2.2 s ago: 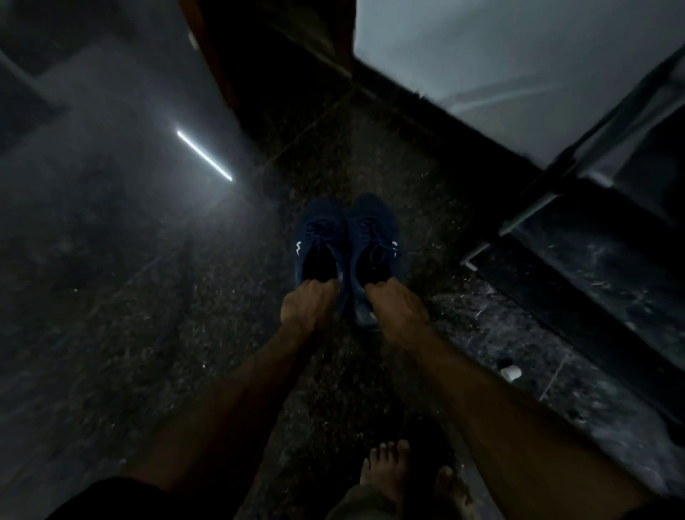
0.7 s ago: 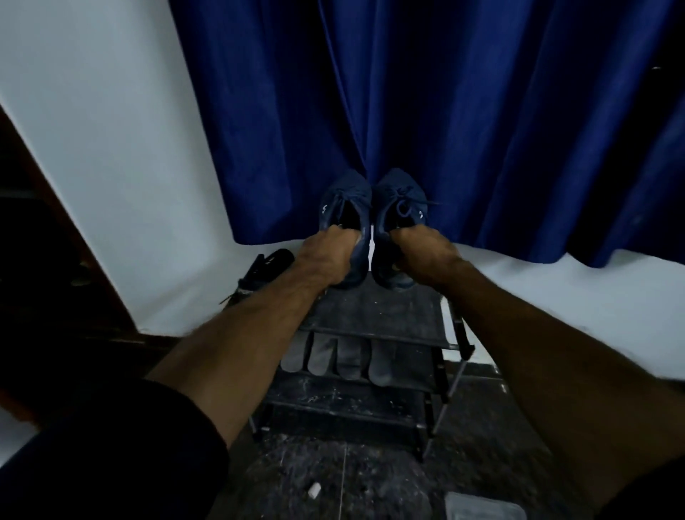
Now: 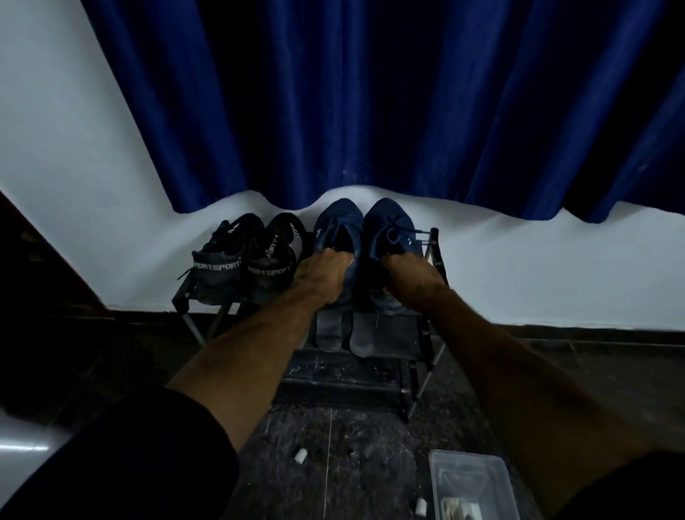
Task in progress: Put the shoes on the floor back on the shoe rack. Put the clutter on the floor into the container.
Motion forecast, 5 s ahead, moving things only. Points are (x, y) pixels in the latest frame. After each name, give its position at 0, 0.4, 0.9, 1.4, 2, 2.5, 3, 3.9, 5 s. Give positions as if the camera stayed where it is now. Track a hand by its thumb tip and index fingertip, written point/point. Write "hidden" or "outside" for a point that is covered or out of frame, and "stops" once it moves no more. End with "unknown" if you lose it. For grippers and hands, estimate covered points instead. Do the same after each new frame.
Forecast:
blue sneaker: (390, 244) (378, 254) (378, 256) (377, 257) (386, 260) (386, 260) (386, 260) (386, 260) hidden
left hand: (335, 279)/(345, 264) (328, 285)/(335, 269) (327, 285)/(335, 269) (325, 286)/(333, 269) (322, 297)/(324, 254) (250, 315)/(250, 276) (235, 337)/(235, 302) (298, 423)/(299, 391) (368, 495)/(372, 467)
right hand: (391, 283)/(386, 267) (381, 291)/(378, 275) (382, 296)/(380, 270) (382, 293)/(379, 270) (374, 298)/(378, 257) (310, 293)/(310, 262) (286, 326)/(290, 297) (351, 417)/(358, 389) (407, 502)/(407, 483)

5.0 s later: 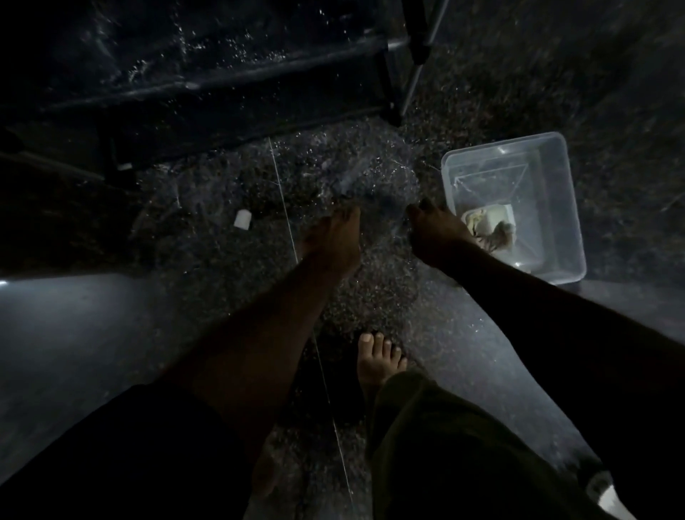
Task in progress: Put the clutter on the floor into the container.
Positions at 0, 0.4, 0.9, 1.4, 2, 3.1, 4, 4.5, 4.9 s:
small white cap: (243, 219) (243, 219) (243, 219) (243, 219) (243, 219) hidden (246, 216) (280, 187) (417, 146)
small off-white cap: hidden hidden hidden (500, 173) (525, 244) hidden hidden hidden hidden
small dark metal piece: hidden hidden hidden hidden hidden hidden hidden (347, 185) (497, 158)
left hand: (354, 241)/(353, 205) (359, 251)/(357, 215) (356, 246)/(353, 214) (399, 210)/(393, 171) (400, 225)/(398, 183) (265, 230)/(251, 199) (245, 219)/(240, 207) (281, 189)/(278, 180) (424, 157)/(413, 142)
right hand: (413, 232)/(410, 209) (413, 237)/(404, 224) (394, 232)/(386, 219) (501, 171)/(500, 161) (532, 247)/(530, 239) (334, 176)/(334, 154) (309, 196)/(316, 196) (346, 181)/(344, 179) (503, 156)/(494, 148)

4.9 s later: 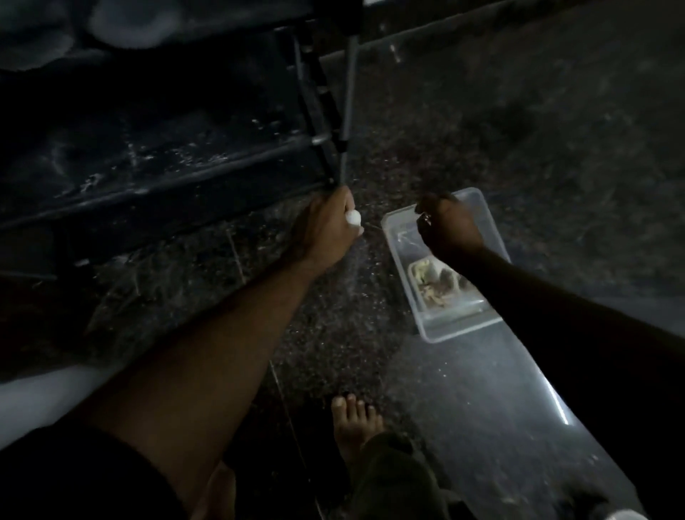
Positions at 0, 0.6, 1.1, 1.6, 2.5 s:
small white cap: (353, 218) (431, 240) (428, 246) stops
small dark metal piece: (426, 219) hidden hidden (472, 255) (472, 255)
left hand: (361, 226)/(350, 215) (433, 245)/(428, 228) (422, 244)/(426, 228) (407, 257)/(398, 250) (400, 284)/(404, 280)
right hand: (431, 216)/(423, 210) (482, 260)/(473, 256) (471, 261)/(467, 252) (508, 262)/(510, 247) (509, 265)/(507, 254)

